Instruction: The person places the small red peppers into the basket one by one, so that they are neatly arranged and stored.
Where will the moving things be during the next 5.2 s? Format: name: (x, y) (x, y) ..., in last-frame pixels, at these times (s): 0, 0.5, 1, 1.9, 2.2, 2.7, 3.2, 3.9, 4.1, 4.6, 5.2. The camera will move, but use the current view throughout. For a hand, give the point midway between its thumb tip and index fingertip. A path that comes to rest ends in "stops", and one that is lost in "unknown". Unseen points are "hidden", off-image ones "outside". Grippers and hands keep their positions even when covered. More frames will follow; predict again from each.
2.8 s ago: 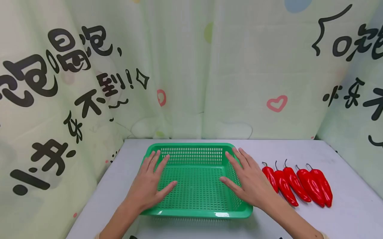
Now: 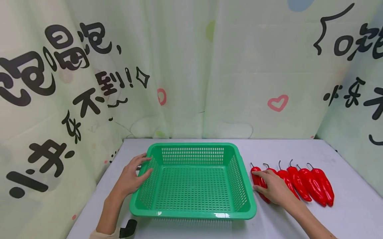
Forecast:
small red pepper: (260, 183) (262, 179) (262, 166) (245, 158) (240, 157) (229, 157) (217, 158) (204, 160) (200, 162) (192, 163) (185, 165)
right hand: (257, 180) (260, 176) (259, 164) (246, 154) (239, 153) (229, 152) (218, 154) (205, 157) (200, 158) (192, 159) (185, 161)

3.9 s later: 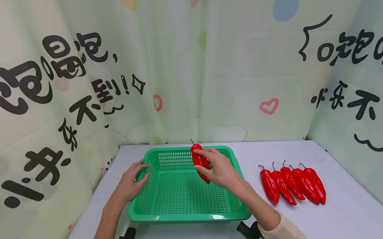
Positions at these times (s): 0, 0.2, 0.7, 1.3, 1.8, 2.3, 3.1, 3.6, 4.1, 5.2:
small red pepper: (200, 163) (196, 164) (189, 165) (182, 168) (175, 171) (167, 176) (162, 187) (162, 194) stops
right hand: (201, 159) (196, 161) (189, 162) (182, 164) (174, 168) (168, 173) (163, 180) (164, 188) (164, 183) (178, 175)

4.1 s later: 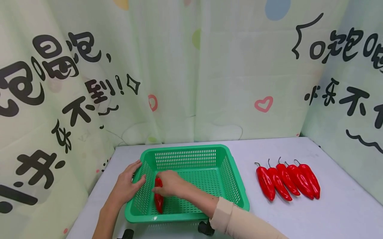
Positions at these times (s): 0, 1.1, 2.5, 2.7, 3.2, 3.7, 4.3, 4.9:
right hand: (161, 183) (175, 174) (202, 167) (206, 166) (217, 164) (227, 161) (239, 156) (250, 156)

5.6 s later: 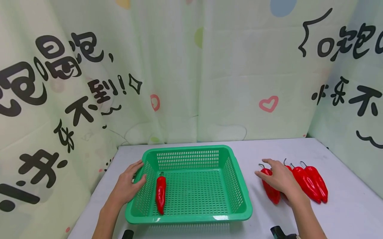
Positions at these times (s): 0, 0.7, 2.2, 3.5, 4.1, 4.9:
small red pepper: (270, 187) (268, 186) (264, 177) (255, 171) (241, 168) (216, 171)
right hand: (264, 168) (265, 176) (263, 167) (257, 155) (244, 149) (219, 154)

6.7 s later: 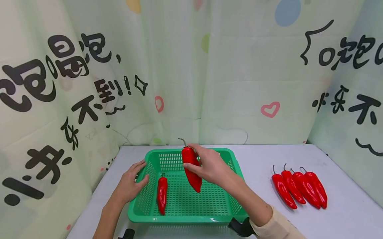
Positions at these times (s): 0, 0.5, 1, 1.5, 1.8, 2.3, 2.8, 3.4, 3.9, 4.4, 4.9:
small red pepper: (191, 169) (186, 169) (181, 170) (177, 172) (176, 174) (176, 174) (175, 184) (171, 193) stops
right hand: (191, 156) (186, 156) (182, 157) (179, 161) (178, 163) (178, 165) (179, 173) (180, 174) (179, 169) (183, 164) (192, 164)

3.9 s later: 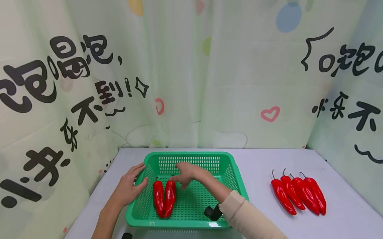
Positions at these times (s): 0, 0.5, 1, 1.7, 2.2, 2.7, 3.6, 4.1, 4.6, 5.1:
right hand: (178, 172) (183, 167) (191, 167) (205, 171) (213, 172) (221, 170) (236, 171) (245, 171) (252, 172) (258, 175)

